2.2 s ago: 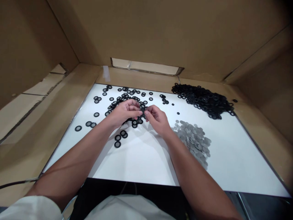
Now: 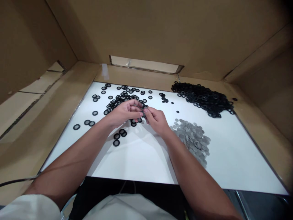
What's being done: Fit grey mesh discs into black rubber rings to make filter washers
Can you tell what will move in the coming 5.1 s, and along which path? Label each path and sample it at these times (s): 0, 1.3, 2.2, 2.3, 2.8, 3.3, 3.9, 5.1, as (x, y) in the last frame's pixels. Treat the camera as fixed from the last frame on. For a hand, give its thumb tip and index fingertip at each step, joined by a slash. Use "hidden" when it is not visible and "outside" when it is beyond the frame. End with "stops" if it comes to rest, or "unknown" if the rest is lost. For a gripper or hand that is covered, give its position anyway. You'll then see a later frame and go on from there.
left hand: (144, 114)/(142, 108) (142, 110)/(143, 106) (143, 110)/(140, 104) (143, 109)/(140, 103) (144, 109)/(143, 102) (142, 107)/(141, 101) (144, 114)/(145, 105) (143, 112)/(142, 105)
right hand: (145, 110)/(148, 120) (147, 109)/(151, 118) (144, 108)/(148, 113) (145, 108)/(148, 112) (147, 111)/(144, 109) (145, 108)/(144, 116) (144, 111)/(149, 119) (142, 116)/(139, 110)

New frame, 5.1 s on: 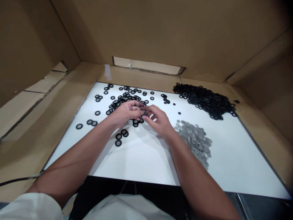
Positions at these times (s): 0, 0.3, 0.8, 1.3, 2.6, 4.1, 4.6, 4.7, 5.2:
black rubber ring: hidden hidden hidden hidden hidden (193, 100) (158, 120) stops
left hand: (145, 113)/(144, 106) (146, 113)/(145, 106) (147, 113)/(146, 107) (147, 114)/(145, 108) (148, 114)/(145, 107) (138, 109)/(143, 111) (157, 123)/(154, 124) stops
right hand: (144, 117)/(141, 111) (142, 119)/(144, 109) (141, 120)/(141, 109) (142, 119)/(143, 112) (140, 116)/(147, 111) (192, 100)/(194, 100) (164, 121)/(164, 122) (173, 125)/(171, 124) (156, 185)/(153, 175)

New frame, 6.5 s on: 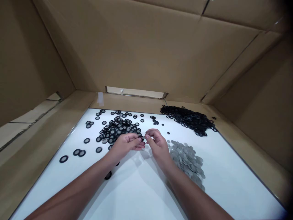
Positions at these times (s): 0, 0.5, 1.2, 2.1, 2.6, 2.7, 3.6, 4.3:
black rubber ring: (142, 139) (143, 137) (142, 140) (142, 141) (142, 142) (142, 142) (142, 143) (141, 149)
grey mesh disc: (146, 137) (144, 137) (142, 139) (142, 140) (142, 141) (142, 141) (142, 143) (141, 149)
left hand: (144, 138)/(143, 140) (144, 138)/(145, 139) (144, 141)/(143, 144) (143, 139)/(143, 143) (144, 140)/(142, 143) (144, 141)/(141, 144) (144, 145)/(143, 146) (142, 152)/(138, 153)
right hand: (147, 134)/(146, 137) (146, 134)/(146, 136) (143, 137)/(144, 137) (144, 138)/(149, 147) (143, 137)/(148, 146) (143, 137)/(149, 146) (142, 139)/(149, 148) (141, 144)/(148, 153)

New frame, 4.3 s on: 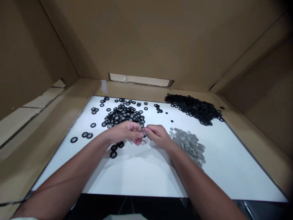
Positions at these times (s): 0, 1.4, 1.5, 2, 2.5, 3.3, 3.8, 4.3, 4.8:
left hand: (145, 135)/(142, 137) (149, 130)/(143, 133) (149, 129)/(142, 133) (144, 135)/(139, 136) (148, 130)/(145, 132) (147, 130)/(145, 133) (148, 130)/(144, 133) (144, 135)/(141, 136) (144, 135)/(138, 138)

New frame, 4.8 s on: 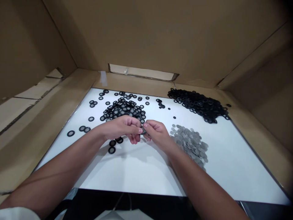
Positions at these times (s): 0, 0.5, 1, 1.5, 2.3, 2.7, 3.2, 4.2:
black rubber ring: (143, 130) (143, 131) (144, 128) (145, 123) (144, 124) (145, 125) (144, 127) (143, 126)
grey mesh disc: (143, 130) (143, 131) (144, 128) (145, 123) (144, 124) (145, 125) (144, 127) (143, 126)
left hand: (144, 131)/(138, 134) (146, 132)/(142, 134) (145, 129)/(139, 132) (146, 123)/(142, 126) (144, 123)/(140, 127) (147, 126)/(144, 129) (145, 127)/(140, 131) (145, 127)/(141, 129)

